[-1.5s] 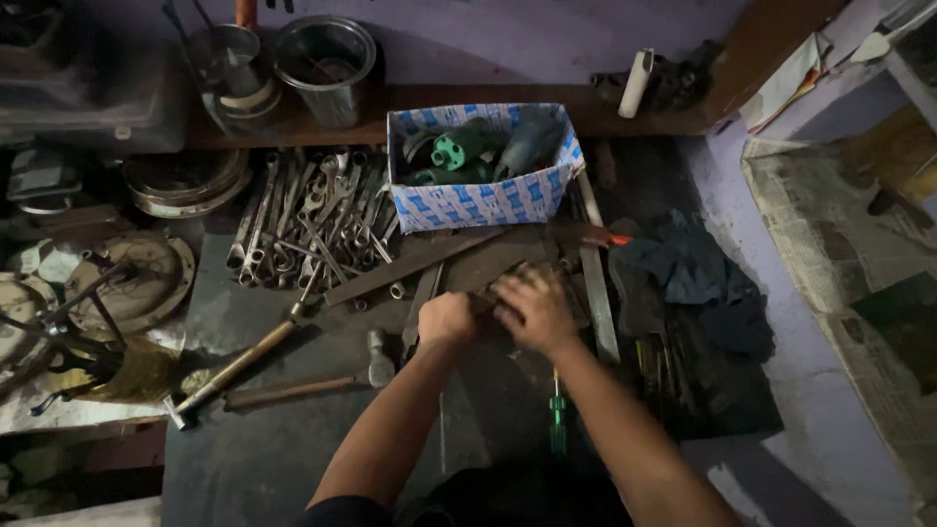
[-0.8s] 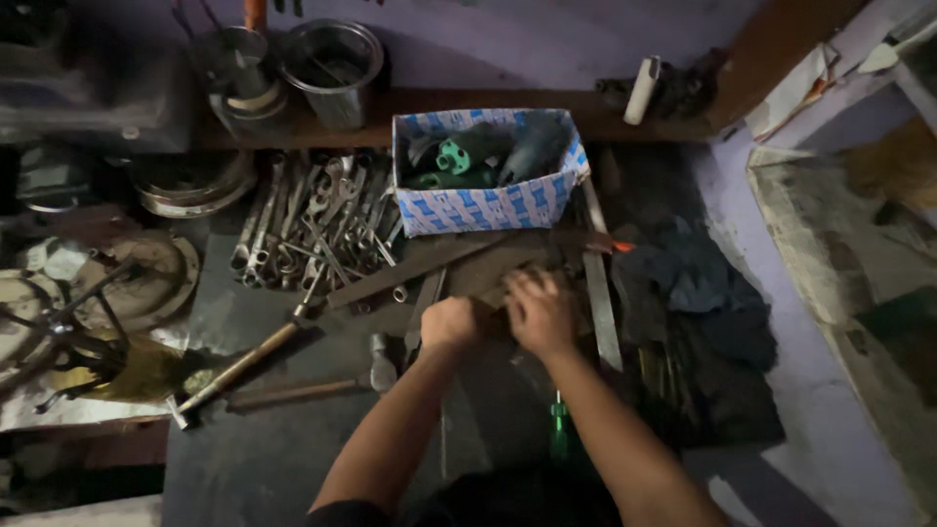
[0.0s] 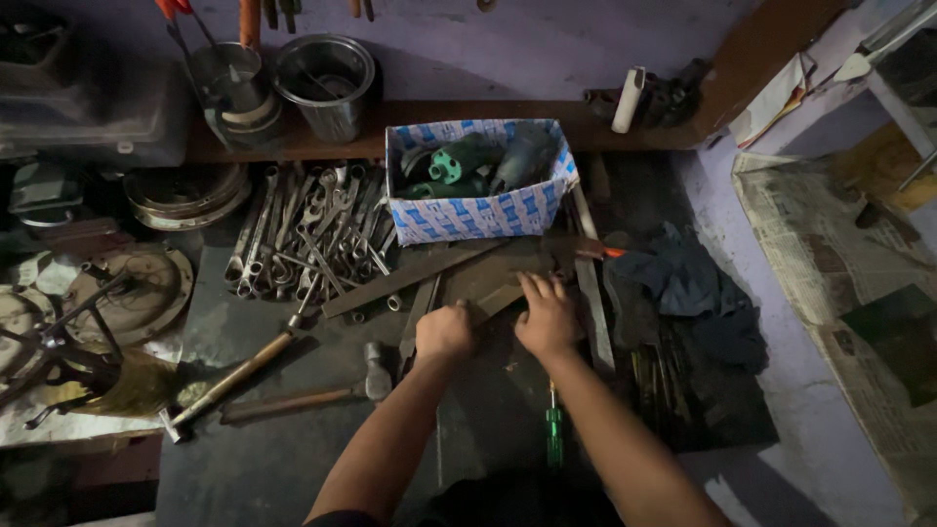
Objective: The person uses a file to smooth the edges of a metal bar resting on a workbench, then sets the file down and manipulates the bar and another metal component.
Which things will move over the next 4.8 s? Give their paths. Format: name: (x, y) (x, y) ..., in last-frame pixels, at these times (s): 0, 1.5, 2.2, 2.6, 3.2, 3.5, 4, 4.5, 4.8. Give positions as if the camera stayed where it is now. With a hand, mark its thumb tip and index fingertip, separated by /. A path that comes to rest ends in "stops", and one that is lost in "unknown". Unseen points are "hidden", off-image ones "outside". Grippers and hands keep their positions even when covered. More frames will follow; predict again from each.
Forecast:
short rusty metal bar: (539, 280) (512, 285) (506, 288) (511, 286) (516, 287) (510, 284) (507, 286) (530, 273) (533, 281)
left hand: (464, 318)/(460, 313) (486, 329)/(466, 319) (466, 327)/(462, 325) (466, 318)/(462, 321) (461, 317)/(457, 318) (460, 310)/(455, 316) (465, 326)/(455, 319) (465, 323)/(453, 318) (476, 329)/(454, 324)
right hand: (528, 311)/(524, 271) (504, 332)/(504, 281) (501, 335)/(502, 303) (516, 301)/(530, 278) (502, 307)/(515, 285) (502, 341)/(499, 301) (493, 336)/(502, 298) (505, 296)/(525, 272) (506, 307)/(530, 277)

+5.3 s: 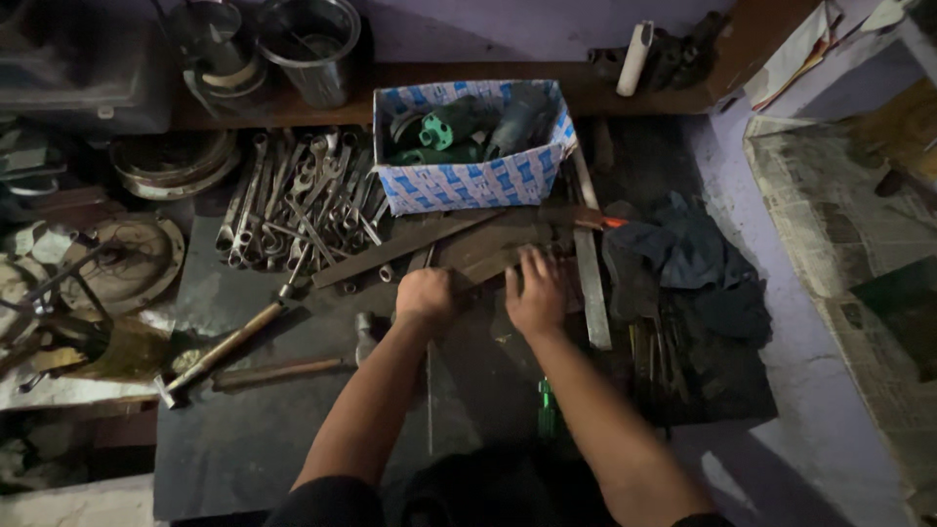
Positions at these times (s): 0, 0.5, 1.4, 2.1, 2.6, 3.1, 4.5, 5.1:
short rusty metal bar: (526, 249) (524, 251) (500, 263) (506, 262) (522, 260) (534, 263) (507, 258) (511, 254)
right hand: (507, 266)/(521, 243) (495, 281)/(515, 252) (482, 320)/(480, 282) (507, 288)/(517, 267) (508, 292)/(524, 262) (528, 273)/(535, 244) (482, 296)/(494, 265) (486, 304)/(500, 266)

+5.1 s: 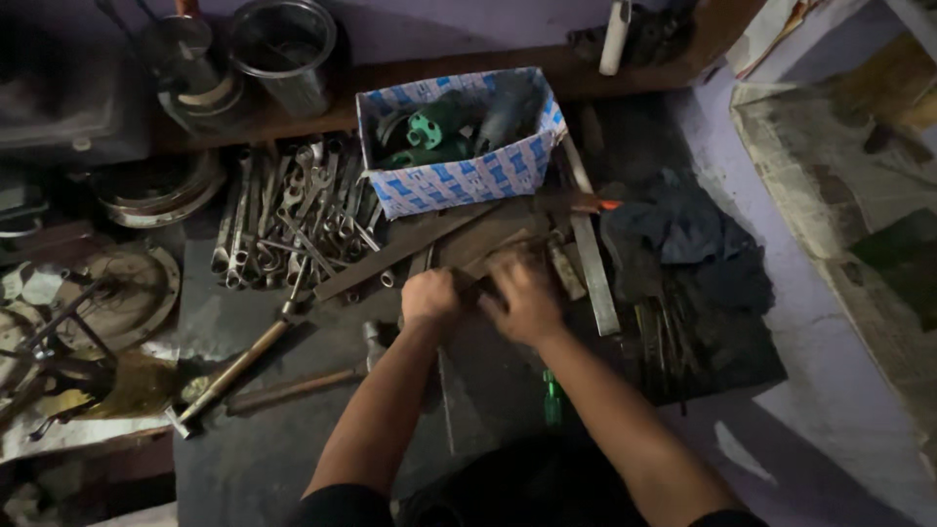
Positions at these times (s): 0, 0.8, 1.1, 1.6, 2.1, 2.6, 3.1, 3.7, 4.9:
short rusty metal bar: (502, 247) (525, 239) (532, 239) (523, 244) (504, 245) (522, 239) (500, 248) (499, 247) (522, 239)
right hand: (482, 299)/(493, 260) (493, 276)/(511, 240) (500, 277)/(513, 241) (506, 284)/(509, 252) (492, 291)/(498, 255) (515, 273)/(521, 244) (485, 297)/(492, 262) (485, 292)/(492, 258) (498, 278)/(510, 249)

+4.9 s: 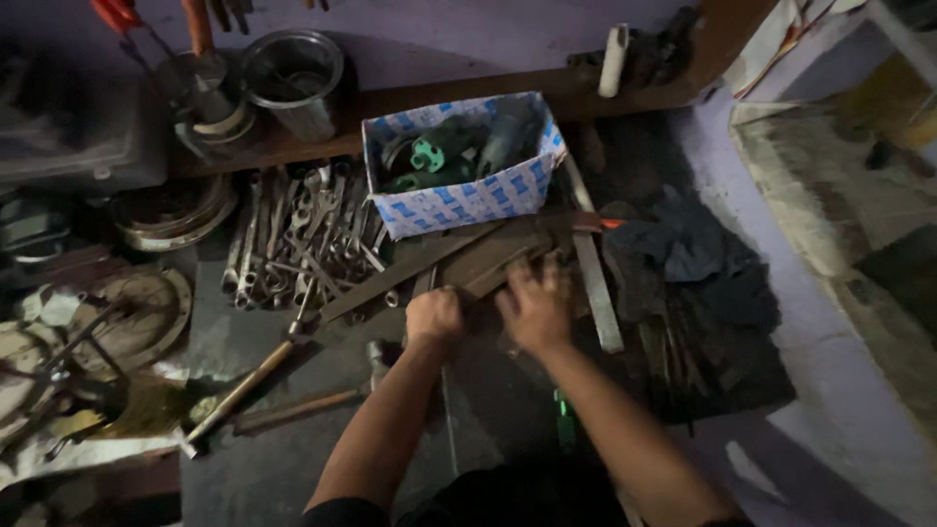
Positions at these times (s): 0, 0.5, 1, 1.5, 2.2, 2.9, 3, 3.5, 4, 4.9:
short rusty metal bar: (523, 258) (506, 262) (525, 250) (485, 268) (513, 252) (516, 246) (521, 239) (510, 230) (512, 257) (506, 265)
right hand: (500, 297)/(512, 268) (501, 304)/(505, 272) (503, 281)/(517, 251) (477, 307)/(482, 271) (488, 288)/(500, 255) (510, 256)/(509, 235) (519, 246)/(519, 228) (521, 237)/(518, 228) (525, 280)/(507, 253) (511, 296)/(490, 270)

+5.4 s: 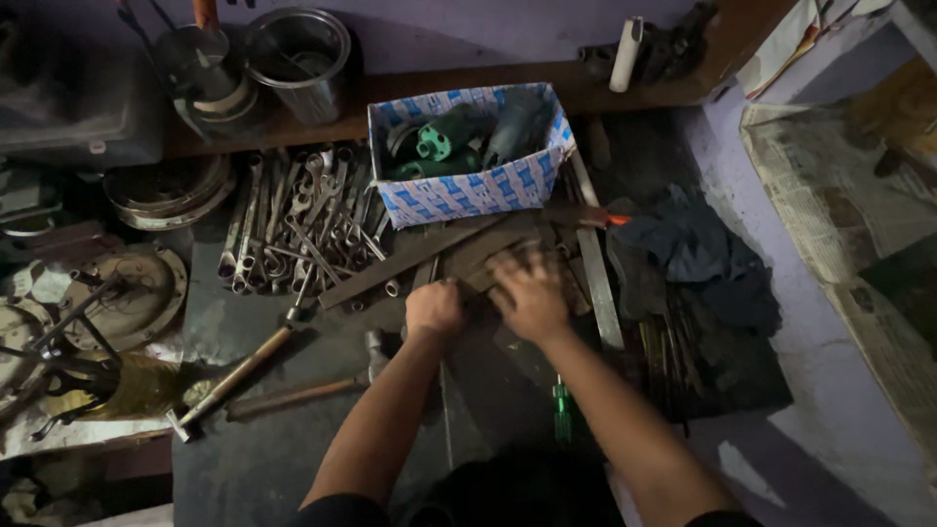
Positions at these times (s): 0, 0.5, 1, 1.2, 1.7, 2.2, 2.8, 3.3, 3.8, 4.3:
short rusty metal bar: (505, 253) (511, 245) (493, 244) (487, 239) (500, 257) (489, 260) (444, 264) (440, 267) (517, 250) (516, 269)
right hand: (492, 294)/(494, 263) (494, 269)/(502, 248) (505, 249)/(497, 236) (496, 245)/(487, 235) (488, 291)/(492, 266) (477, 302)/(477, 267) (495, 271)/(491, 251) (459, 266)/(454, 249) (520, 272)/(515, 242) (510, 283)/(516, 257)

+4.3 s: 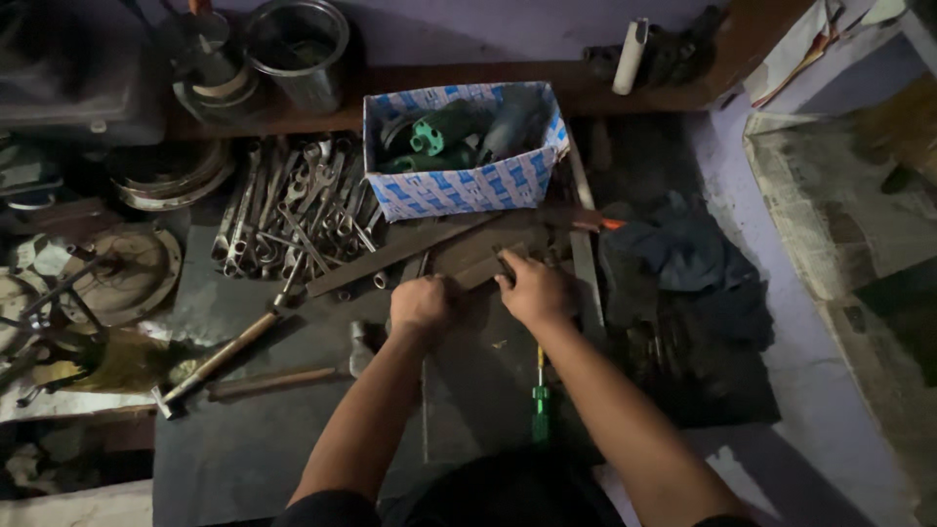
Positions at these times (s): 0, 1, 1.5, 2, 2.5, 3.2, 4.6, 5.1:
short rusty metal bar: (504, 262) (509, 250) (471, 272) (483, 263) (522, 251) (487, 268) (536, 245) (490, 262)
right hand: (498, 276)/(504, 250) (496, 271)/(489, 240) (479, 297)/(466, 264) (500, 292)/(480, 256) (521, 279)/(506, 241) (505, 299)/(484, 264) (525, 276)/(518, 234) (505, 287)/(487, 251)

